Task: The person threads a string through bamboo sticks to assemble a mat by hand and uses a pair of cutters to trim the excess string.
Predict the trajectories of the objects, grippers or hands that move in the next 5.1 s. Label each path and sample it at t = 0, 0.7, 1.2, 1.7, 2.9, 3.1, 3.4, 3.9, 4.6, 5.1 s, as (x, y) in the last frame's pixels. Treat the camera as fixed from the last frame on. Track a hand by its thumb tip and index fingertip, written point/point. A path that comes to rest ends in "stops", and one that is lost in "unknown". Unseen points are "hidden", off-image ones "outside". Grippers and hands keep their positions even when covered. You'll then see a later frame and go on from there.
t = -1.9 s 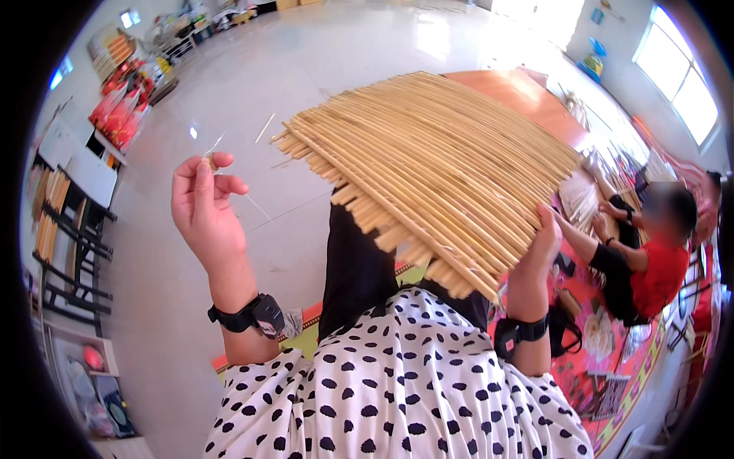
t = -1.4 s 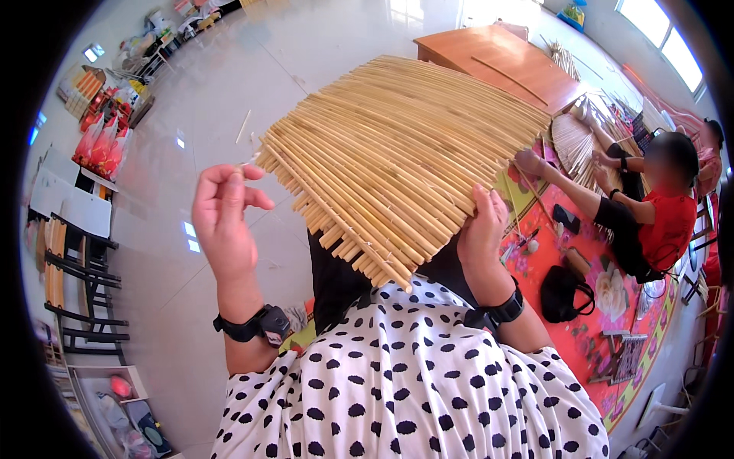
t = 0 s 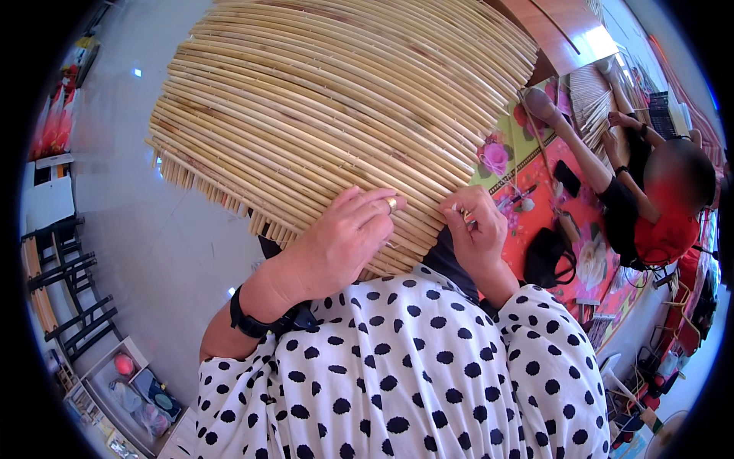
bamboo stick mat: (338, 115) (351, 117) (361, 91) stops
thin white string: (415, 209) (421, 235) (429, 200) (405, 195) (379, 187) (393, 196) (387, 190) (394, 173) (389, 175) (373, 192)
left hand: (382, 240)/(377, 239) (411, 228)/(407, 223) (418, 198)/(418, 194) (397, 192)/(396, 191) (366, 197)/(376, 195) (379, 206)/(389, 202) (370, 200)/(379, 194) (376, 205)/(399, 159) (383, 192)/(397, 157) (367, 180)/(380, 166)
right hand: (442, 213)/(449, 209) (432, 257)/(429, 249) (444, 218)/(462, 172) (407, 200)/(417, 191) (385, 214)/(396, 167) (381, 208)/(384, 174) (395, 191)/(397, 181) (400, 172)/(400, 159) (394, 175)/(392, 165) (378, 196)/(375, 192)

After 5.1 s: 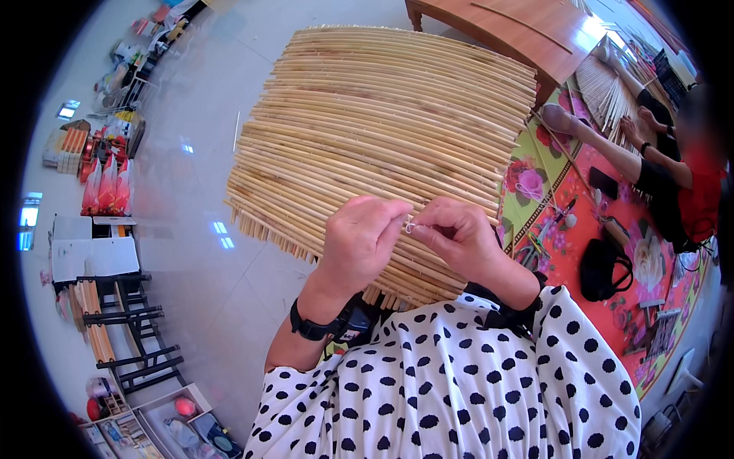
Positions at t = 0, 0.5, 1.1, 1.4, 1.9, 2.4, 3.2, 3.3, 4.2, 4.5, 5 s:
thin white string: (408, 226) (416, 226) (413, 231) (403, 236) (414, 232) (412, 226) (418, 214) (417, 212) (417, 222) (420, 222) (408, 225)
left hand: (402, 217)/(407, 204) (403, 234)/(412, 225) (399, 239)/(404, 233) (387, 229)/(392, 224) (404, 227)/(406, 222) (403, 226)/(403, 219) (413, 220)/(412, 222) (413, 220)/(409, 218) (412, 222)/(412, 216) (408, 221)/(412, 219) (401, 225)/(399, 226)
right hand: (413, 229)/(411, 226) (416, 233)/(416, 230) (416, 237)/(417, 237) (414, 244)/(411, 237) (412, 239)/(413, 227) (417, 231)/(417, 219) (425, 218)/(423, 209) (425, 218)/(425, 210) (423, 228)/(425, 223) (430, 223)/(433, 220) (416, 231)/(421, 225)

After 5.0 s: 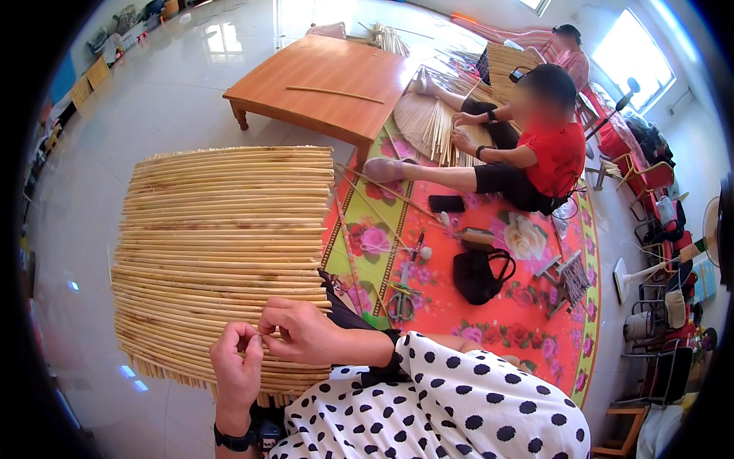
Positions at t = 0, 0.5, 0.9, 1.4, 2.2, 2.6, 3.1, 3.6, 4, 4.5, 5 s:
thin white string: (260, 334) (260, 333) (267, 326) (274, 327) (272, 328) (284, 325) stops
left hand: (255, 336)/(254, 338) (255, 335)/(254, 336) (261, 335)/(260, 331) (270, 336)/(269, 329) (269, 334)/(269, 331) (277, 330)/(277, 328) stops
right hand: (267, 337)/(270, 331) (266, 334)/(269, 327) (275, 328)/(276, 326) (278, 325)/(281, 322) (277, 328)/(278, 323) (335, 288)/(335, 286) (318, 324)/(314, 318) (321, 325)/(321, 316) (315, 330)/(315, 321) (318, 327)/(316, 325) (318, 330)/(309, 320)

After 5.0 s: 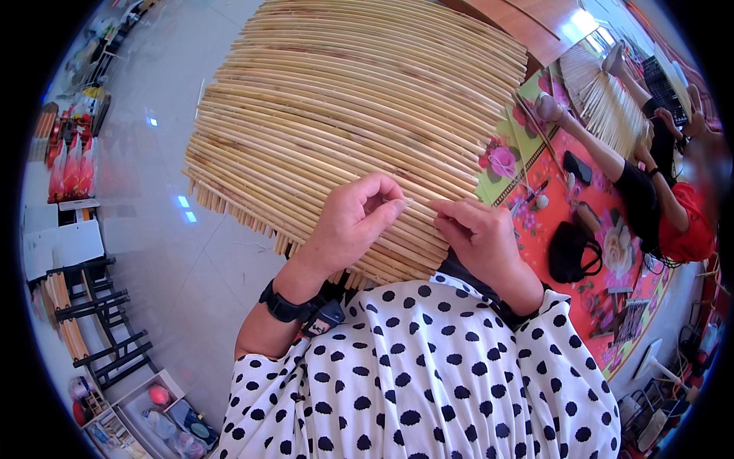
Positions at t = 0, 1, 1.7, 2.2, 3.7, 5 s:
thin white string: (411, 202) (430, 206) (437, 211) (437, 214) (439, 221) (439, 219)
left hand: (401, 202)/(401, 203) (420, 202)/(419, 206) (430, 212)/(428, 214) (431, 213)/(428, 216) (433, 223)/(429, 224) (428, 220)/(427, 224)
right hand: (440, 220)/(437, 204) (446, 220)/(440, 181) (446, 219)/(443, 178) (446, 222)/(453, 168) (443, 229)/(438, 197) (443, 228)/(438, 197)

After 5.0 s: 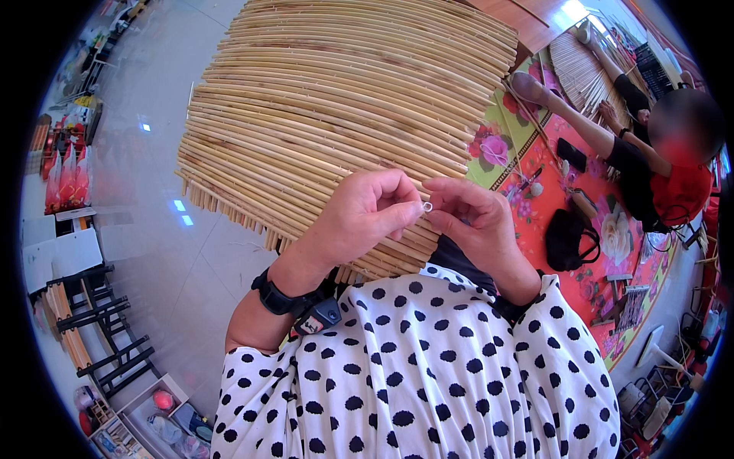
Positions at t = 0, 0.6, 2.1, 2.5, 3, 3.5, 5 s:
thin white string: (428, 207) (428, 209) (444, 205) (433, 210) (428, 213) (424, 224) (419, 234)
left hand: (415, 208)/(415, 212) (420, 210)/(418, 214) (416, 215)/(410, 210) (402, 222)/(396, 215) (390, 247)/(385, 242) (389, 287)/(379, 277) (392, 284)/(394, 278)
right hand: (433, 216)/(425, 184) (432, 216)/(427, 184) (468, 198)/(469, 196) (470, 197)/(471, 195) (467, 192)/(470, 189) (467, 187)/(469, 181) (448, 205)/(450, 196)

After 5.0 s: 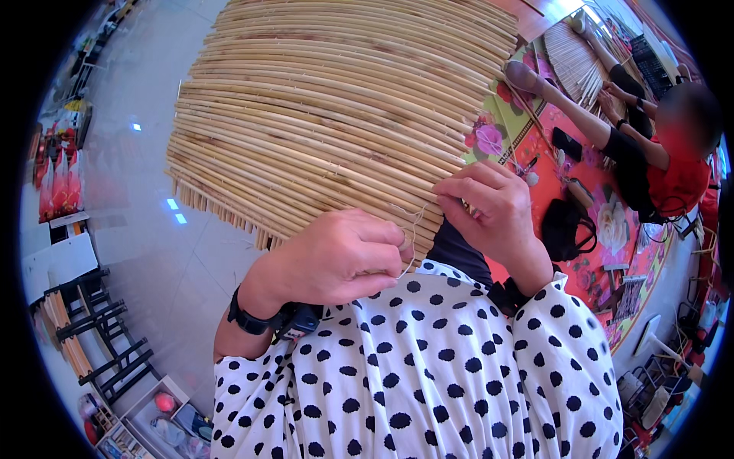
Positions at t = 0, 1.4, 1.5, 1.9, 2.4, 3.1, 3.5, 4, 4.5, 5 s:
thin white string: (414, 229) (422, 231) (426, 233) (426, 233) (425, 233) (429, 221) (426, 222) (405, 220) (406, 226) (388, 225)
left hand: (387, 282)/(389, 275) (390, 272)/(381, 268) (387, 274)/(379, 270) (390, 273)/(380, 268) (392, 271)/(384, 267) (412, 277)/(401, 272) (399, 272)/(389, 265) (375, 248)/(365, 238) (367, 244)/(362, 239) (336, 262)/(334, 253)
right hand: (444, 198)/(445, 189) (441, 194)/(445, 191) (446, 191)/(450, 187) (455, 194)/(453, 171) (439, 197)/(448, 192) (443, 185)/(450, 183) (449, 191)/(457, 186) (431, 217)/(438, 206) (449, 229)/(457, 223) (497, 196)/(502, 199)

